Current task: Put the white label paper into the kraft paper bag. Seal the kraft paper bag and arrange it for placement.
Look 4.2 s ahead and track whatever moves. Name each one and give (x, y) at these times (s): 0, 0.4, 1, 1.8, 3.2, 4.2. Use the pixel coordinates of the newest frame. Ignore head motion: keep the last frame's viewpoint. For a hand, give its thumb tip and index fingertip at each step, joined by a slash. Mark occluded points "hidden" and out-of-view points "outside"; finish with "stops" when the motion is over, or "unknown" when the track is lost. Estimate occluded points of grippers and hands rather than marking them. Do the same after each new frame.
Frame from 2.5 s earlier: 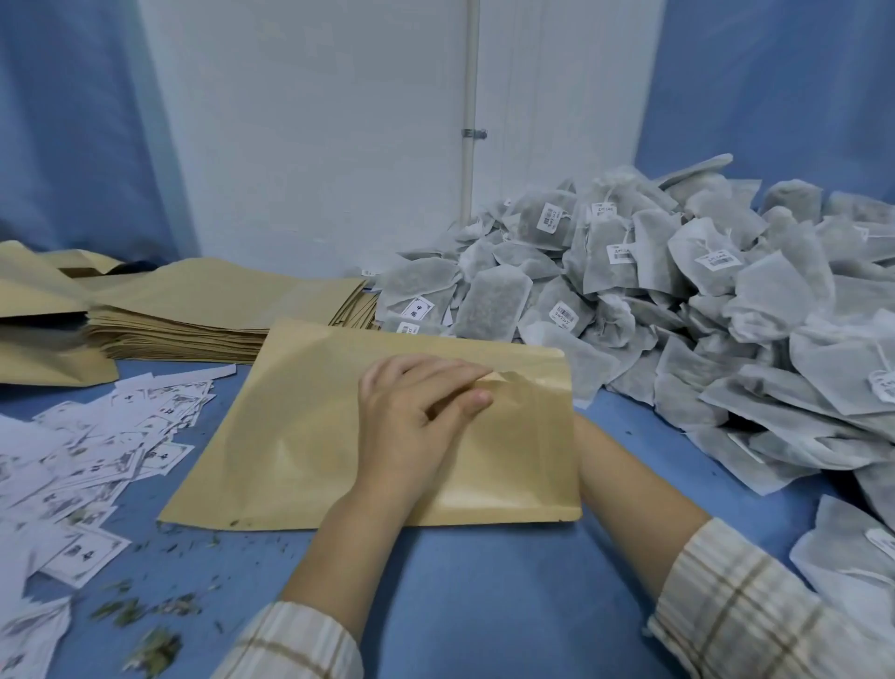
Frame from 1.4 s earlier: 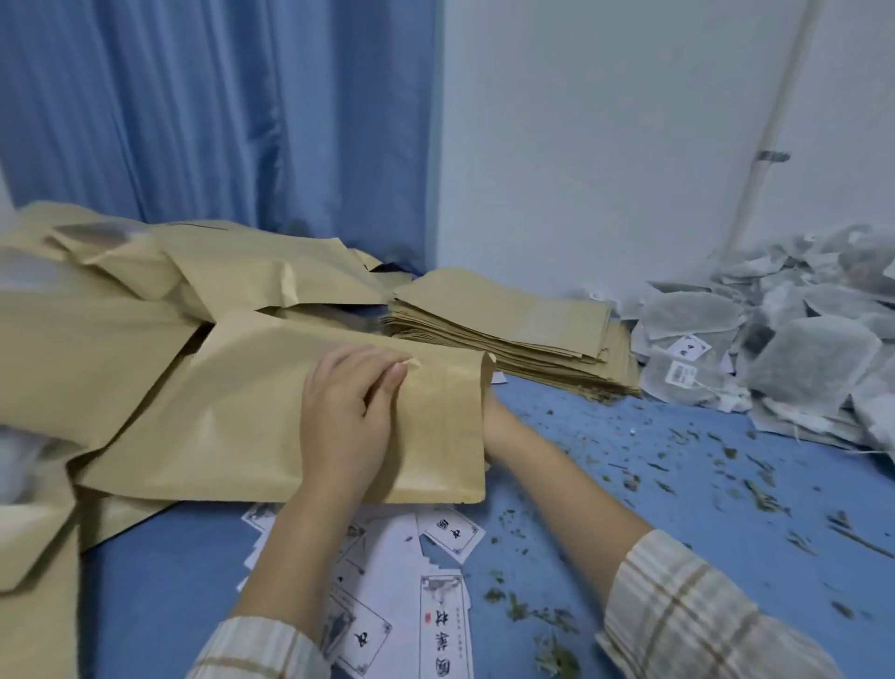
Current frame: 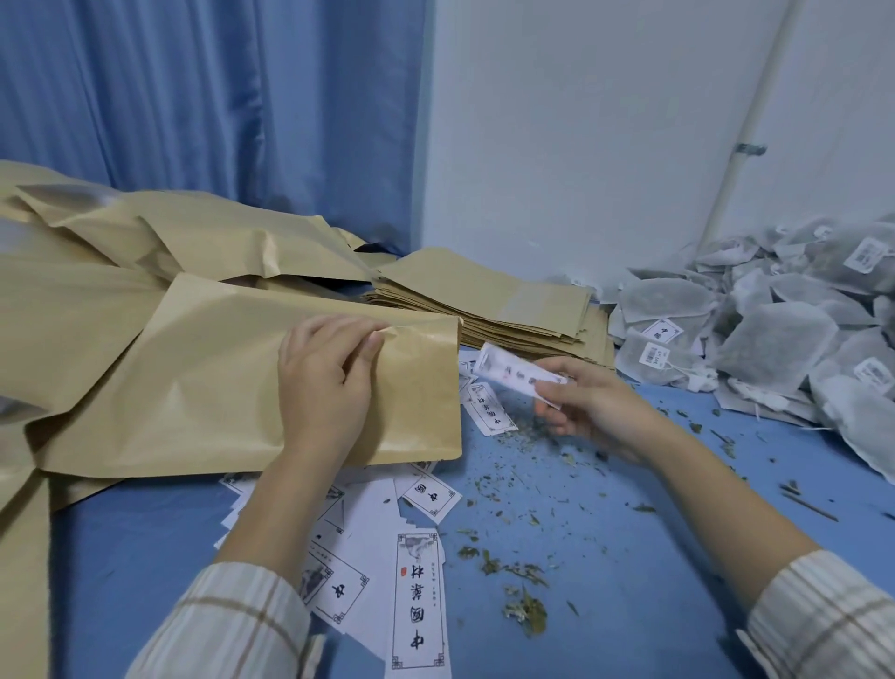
kraft paper bag with window: (259, 381) (403, 407) (551, 371) outside outside outside
left hand: (372, 330)/(384, 327) (482, 355)/(500, 341) (610, 416)/(702, 279) (835, 195)/(811, 144) outside (883, 115)/(889, 175)
right hand: (534, 390)/(520, 375) (491, 366)/(480, 379) (652, 298)/(646, 281) outside outside (892, 61)/(894, 144)

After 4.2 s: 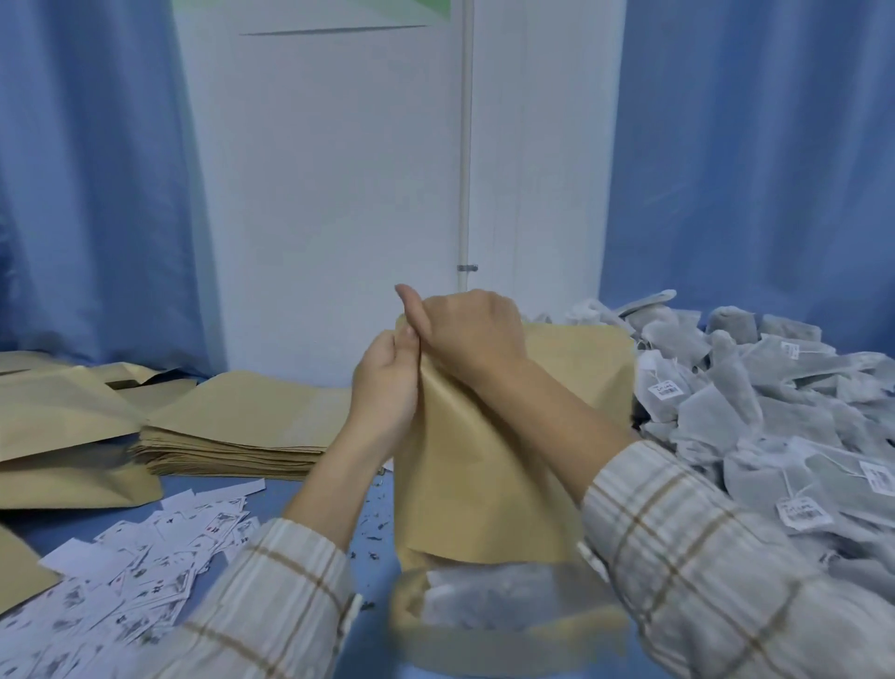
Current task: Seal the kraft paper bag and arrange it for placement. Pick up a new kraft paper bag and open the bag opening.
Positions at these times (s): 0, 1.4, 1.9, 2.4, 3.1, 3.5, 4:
kraft paper bag with window: (506, 490) (358, 437) (233, 338) (53, 481) stops
kraft paper bag with window: (255, 409) (255, 409) (255, 409) (267, 410) (268, 427) (353, 343) (360, 529)
left hand: (407, 323)/(415, 358) (325, 453)/(329, 436) (162, 405)/(224, 388) (205, 439)/(219, 446) (285, 448)/(274, 435) (279, 468)/(315, 384) (484, 602)/(451, 502)
right hand: (397, 297)/(431, 329) (465, 440)/(456, 447) (304, 396)/(309, 372) (227, 428)/(248, 414) (333, 468)/(327, 464) (425, 391)/(390, 401) (466, 534)/(462, 535)

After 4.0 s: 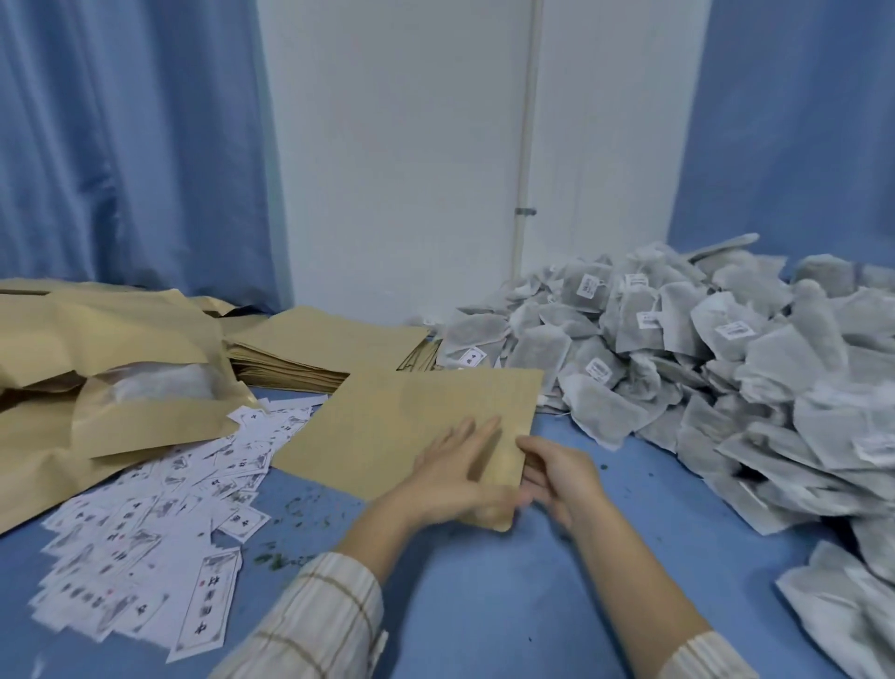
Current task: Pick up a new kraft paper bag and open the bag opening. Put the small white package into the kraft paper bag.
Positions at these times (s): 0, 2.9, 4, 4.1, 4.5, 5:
kraft paper bag with window: (413, 437) (427, 450) (417, 441) (412, 438) (372, 438) (365, 445)
small white sachet: (604, 413) (604, 413) (556, 409) hidden hidden hidden
small white sachet: (538, 354) (538, 354) (538, 354) (538, 354) (534, 356) (532, 376)
left hand: (527, 496)/(500, 414) (536, 422)/(533, 415) (508, 399)/(504, 387) (502, 394)/(498, 384) (465, 379)/(458, 368) (455, 379)/(446, 367)
right hand: (512, 444)/(508, 444) (543, 416)/(527, 431) (547, 416)/(534, 408) (525, 405)/(513, 394) (547, 365)/(563, 338) (542, 372)/(557, 359)

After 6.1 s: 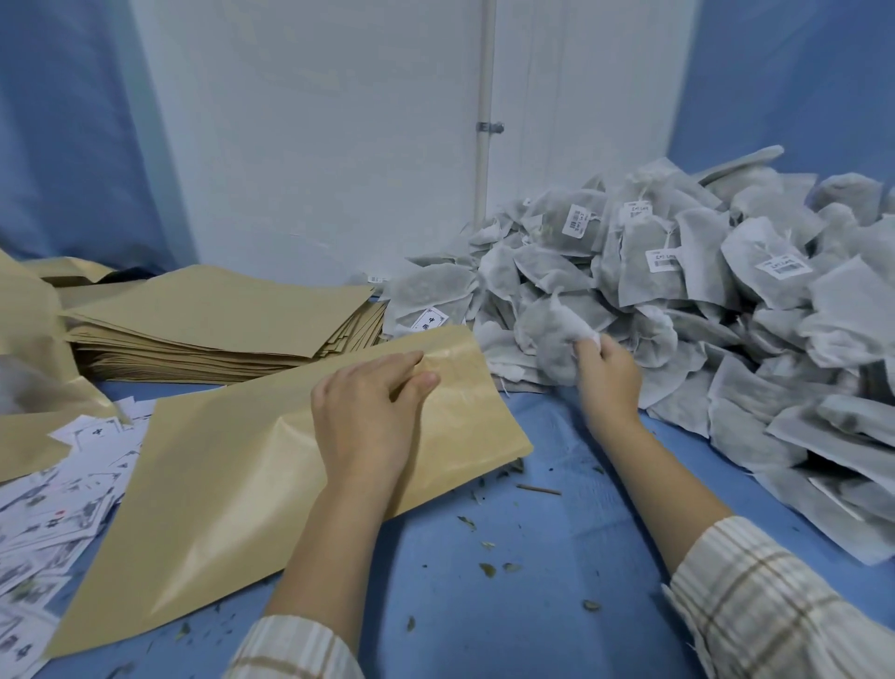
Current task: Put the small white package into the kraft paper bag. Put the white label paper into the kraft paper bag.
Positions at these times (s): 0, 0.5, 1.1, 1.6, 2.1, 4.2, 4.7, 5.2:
kraft paper bag with window: (287, 473) (360, 451) (274, 485) (274, 485) (346, 464) (392, 445) (281, 421) outside
left hand: (429, 363)/(418, 345) (490, 369)/(487, 355) (415, 357)/(407, 349) (414, 353)/(405, 345) (484, 363)/(479, 347) (534, 376)/(532, 364) (482, 362)/(479, 331) outside
right hand: (582, 341)/(592, 364) (485, 397)/(468, 393) (508, 378)/(519, 362) (521, 331)/(508, 345) (508, 364)/(512, 372) unknown

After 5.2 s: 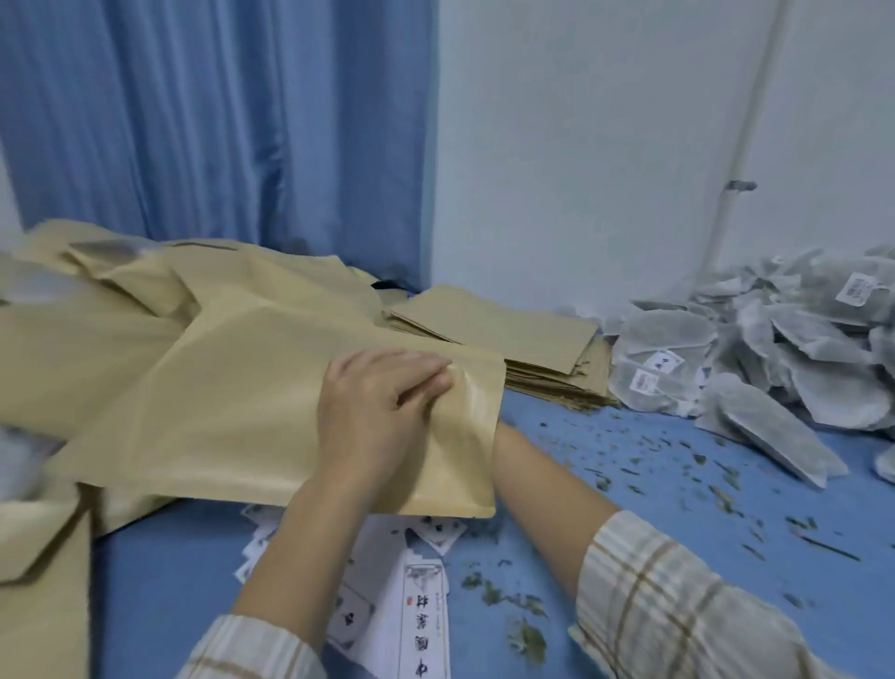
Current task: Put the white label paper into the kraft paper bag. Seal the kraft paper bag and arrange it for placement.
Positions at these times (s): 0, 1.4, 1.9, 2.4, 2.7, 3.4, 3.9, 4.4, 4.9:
kraft paper bag with window: (287, 413) (287, 438) (494, 435) (737, 399) outside (845, 301) (822, 392) outside (871, 395)
white printed label paper: hidden (503, 419) (596, 416) (731, 411) (844, 407) hidden hidden hidden hidden
left hand: (446, 376)/(448, 364) (420, 391)/(420, 379) (602, 402)/(607, 376) (811, 541)/outside outside (751, 95)/(758, 122) (720, 132)/(665, 197) (812, 114)/(817, 178) (775, 151)/(775, 197)
right hand: (429, 397)/(422, 387) (485, 398)/(476, 411) unknown

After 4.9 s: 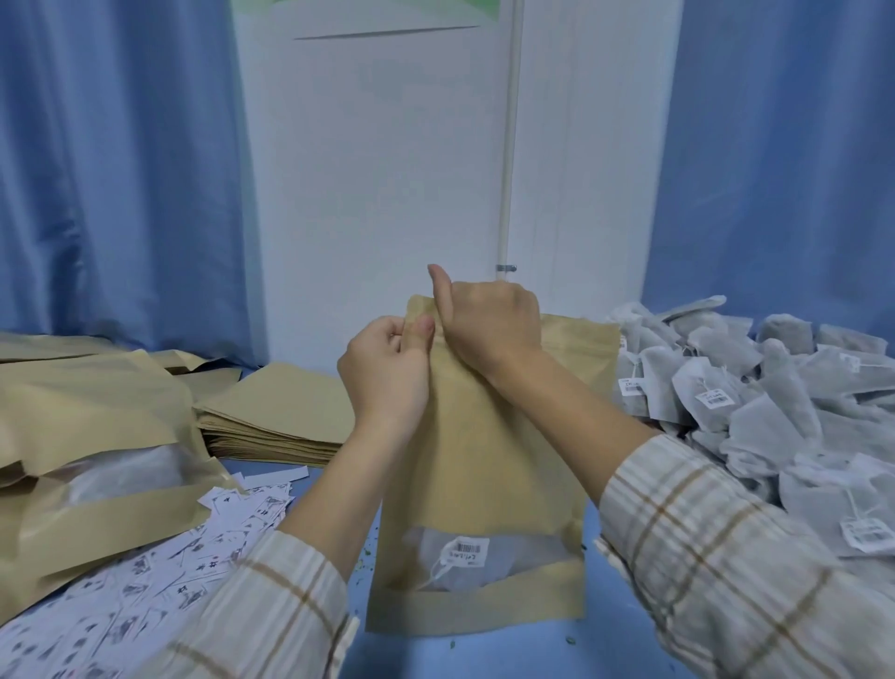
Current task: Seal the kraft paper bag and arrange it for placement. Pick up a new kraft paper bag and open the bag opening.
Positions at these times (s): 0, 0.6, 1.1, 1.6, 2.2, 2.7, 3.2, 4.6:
kraft paper bag with window: (489, 469) (476, 477) (483, 462) (471, 477) (473, 492) (421, 450) (158, 318) (28, 444)
kraft paper bag with window: (277, 403) (277, 403) (277, 403) (277, 403) (277, 403) (277, 403) (277, 403) (357, 387)
left hand: (419, 311)/(420, 344) (390, 319)/(393, 337) (405, 308)/(406, 338) (383, 316)/(381, 341) (391, 443)/(387, 441) (319, 437)/(366, 463) (129, 457)/(204, 427) (287, 474)/(346, 396)
right hand: (439, 281)/(474, 326) (512, 287)/(543, 341) (444, 274)/(462, 326) (507, 278)/(547, 339) (545, 336)/(540, 365) (485, 458)/(468, 451) (217, 343)/(206, 374) (451, 432)/(425, 439)

